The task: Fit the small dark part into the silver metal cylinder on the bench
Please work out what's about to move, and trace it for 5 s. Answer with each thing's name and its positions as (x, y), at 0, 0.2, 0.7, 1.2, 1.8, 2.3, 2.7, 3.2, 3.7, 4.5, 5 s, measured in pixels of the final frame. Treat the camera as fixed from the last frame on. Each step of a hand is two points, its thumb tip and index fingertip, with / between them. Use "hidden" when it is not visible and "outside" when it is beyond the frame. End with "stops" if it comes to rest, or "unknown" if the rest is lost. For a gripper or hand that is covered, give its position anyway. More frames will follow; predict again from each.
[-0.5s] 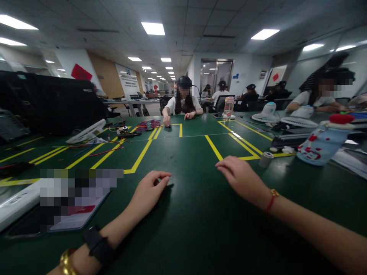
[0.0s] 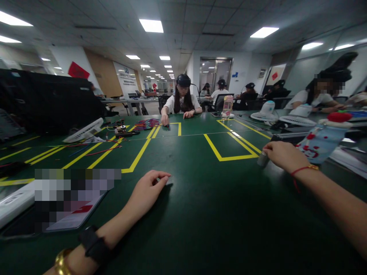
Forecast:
silver metal cylinder: (263, 159) (263, 159) (263, 159) (263, 159) (264, 159) (246, 157) (200, 207) (200, 199) (200, 197) (257, 158) (268, 164)
small dark ring-shaped part: hidden hidden hidden hidden hidden hidden hidden hidden (194, 186) (193, 205) (193, 205)
left hand: (168, 177)/(170, 176) (168, 177)/(171, 177) (168, 177)/(171, 177) (168, 177)/(171, 177) (169, 177)/(171, 178) (169, 178)/(172, 179) (170, 178)/(172, 179) (173, 178)/(177, 178) (192, 188)/(195, 190) (162, 169)/(163, 169) (165, 171)/(166, 173)
right hand: (265, 150)/(264, 152) (267, 152)/(263, 152) (265, 144)/(271, 149) (267, 151)/(268, 152) (269, 162)/(264, 152) (244, 153)/(240, 149) (200, 189)/(190, 204) (202, 211)/(194, 189) (201, 209)/(197, 191) (251, 165)/(255, 159) (205, 194)/(199, 181)

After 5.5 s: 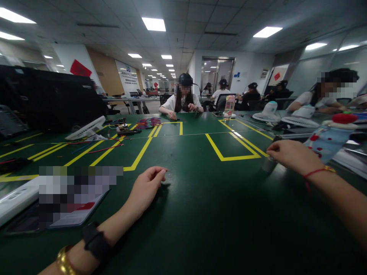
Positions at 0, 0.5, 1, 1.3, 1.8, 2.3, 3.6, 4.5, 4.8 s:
silver metal cylinder: (270, 164) (270, 164) (270, 164) (263, 162) (199, 191) (200, 191) (272, 162) stops
small dark ring-shaped part: hidden hidden hidden hidden hidden (194, 177) (194, 200) stops
left hand: (168, 170)/(168, 172) (168, 171)/(169, 172) (167, 171)/(168, 172) (168, 171)/(169, 172) (172, 173)/(174, 173) (192, 178)/(194, 178) (174, 176)/(176, 179) stops
right hand: (267, 151)/(268, 153) (275, 156)/(275, 158) (278, 158)/(271, 156) (262, 157)/(263, 154) (201, 201)/(195, 177) (203, 201)/(197, 183) (205, 198)/(191, 182) (278, 152)/(272, 148) (277, 151)/(273, 148)

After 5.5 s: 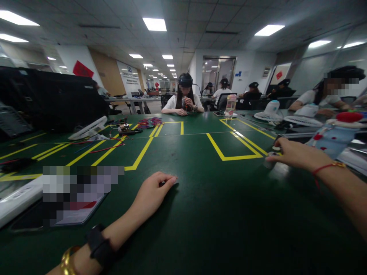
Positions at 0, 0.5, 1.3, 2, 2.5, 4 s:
silver metal cylinder: (272, 160) (209, 185) (202, 192) (231, 166) hidden (274, 161)
left hand: (176, 177)/(178, 179) (175, 178)/(178, 180) (196, 179)/(200, 182) (183, 183)/(186, 182) (173, 174)/(175, 177) (174, 176)/(175, 178)
right hand: (268, 155)/(275, 150) (213, 187)/(211, 177) (203, 206)/(199, 184) (229, 169)/(228, 160) (238, 160)/(241, 147) unknown

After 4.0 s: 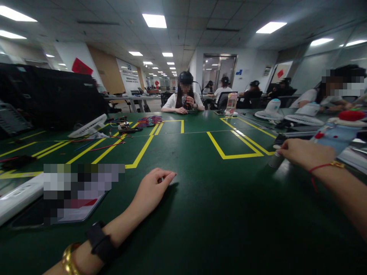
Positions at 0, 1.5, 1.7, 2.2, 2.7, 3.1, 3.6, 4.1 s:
silver metal cylinder: (276, 160) (203, 193) (207, 191) (229, 165) (256, 161) (272, 158) stops
small dark ring-shaped part: hidden hidden (194, 184) (197, 198) (197, 198) hidden hidden hidden
left hand: (175, 174)/(176, 176) (198, 182)/(201, 186) (193, 184)/(195, 185) (177, 175)/(179, 176) (173, 171)/(175, 174) stops

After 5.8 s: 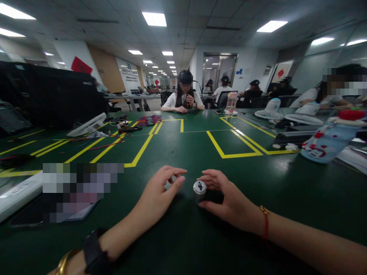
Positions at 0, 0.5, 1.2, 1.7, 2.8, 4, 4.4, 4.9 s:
silver metal cylinder: (200, 191) (205, 190) (265, 158) (267, 158) (267, 158) (201, 198) (198, 191) (199, 190)
small dark ring-shaped part: hidden (196, 188) (196, 198) hidden hidden hidden hidden (197, 183)
left hand: (183, 177)/(187, 173) (195, 187)/(195, 186) (174, 172)/(175, 177) (175, 173)/(176, 179) (175, 173)/(177, 179) (177, 174)/(177, 180) (177, 174)/(178, 179) (196, 180)/(198, 181)
right hand: (204, 206)/(202, 174) (207, 198)/(202, 179) (260, 156)/(266, 152) (209, 194)/(200, 195) (266, 148)/(270, 150) (203, 182)/(197, 188) (203, 196)/(197, 182) (201, 201)/(200, 181)

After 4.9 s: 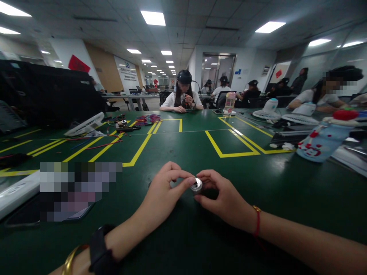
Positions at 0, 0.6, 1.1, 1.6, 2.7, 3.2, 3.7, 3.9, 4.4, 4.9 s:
silver metal cylinder: (197, 189) (201, 186) (261, 154) (260, 155) (260, 155) (258, 155) (193, 191) (195, 192) (203, 188) (263, 150)
small dark ring-shaped part: (195, 182) (195, 193) (193, 193) hidden hidden hidden hidden (196, 187) (195, 195) (194, 196)
left hand: (194, 179)/(197, 180) (193, 190)/(195, 190) (169, 168)/(170, 172) (170, 170)/(172, 174) (171, 170)/(172, 175) (171, 171)/(173, 175) (172, 171)/(173, 175) (183, 177)/(187, 175) (194, 193)/(195, 193) (171, 170)/(172, 173)
right hand: (199, 199)/(198, 180) (202, 195)/(198, 176) (254, 152)/(262, 148) (199, 193)/(192, 192) (261, 146)/(265, 148) (253, 152)/(258, 149) (200, 202)/(190, 184) (199, 206)/(195, 178) (204, 198)/(201, 183) (253, 149)/(264, 145)

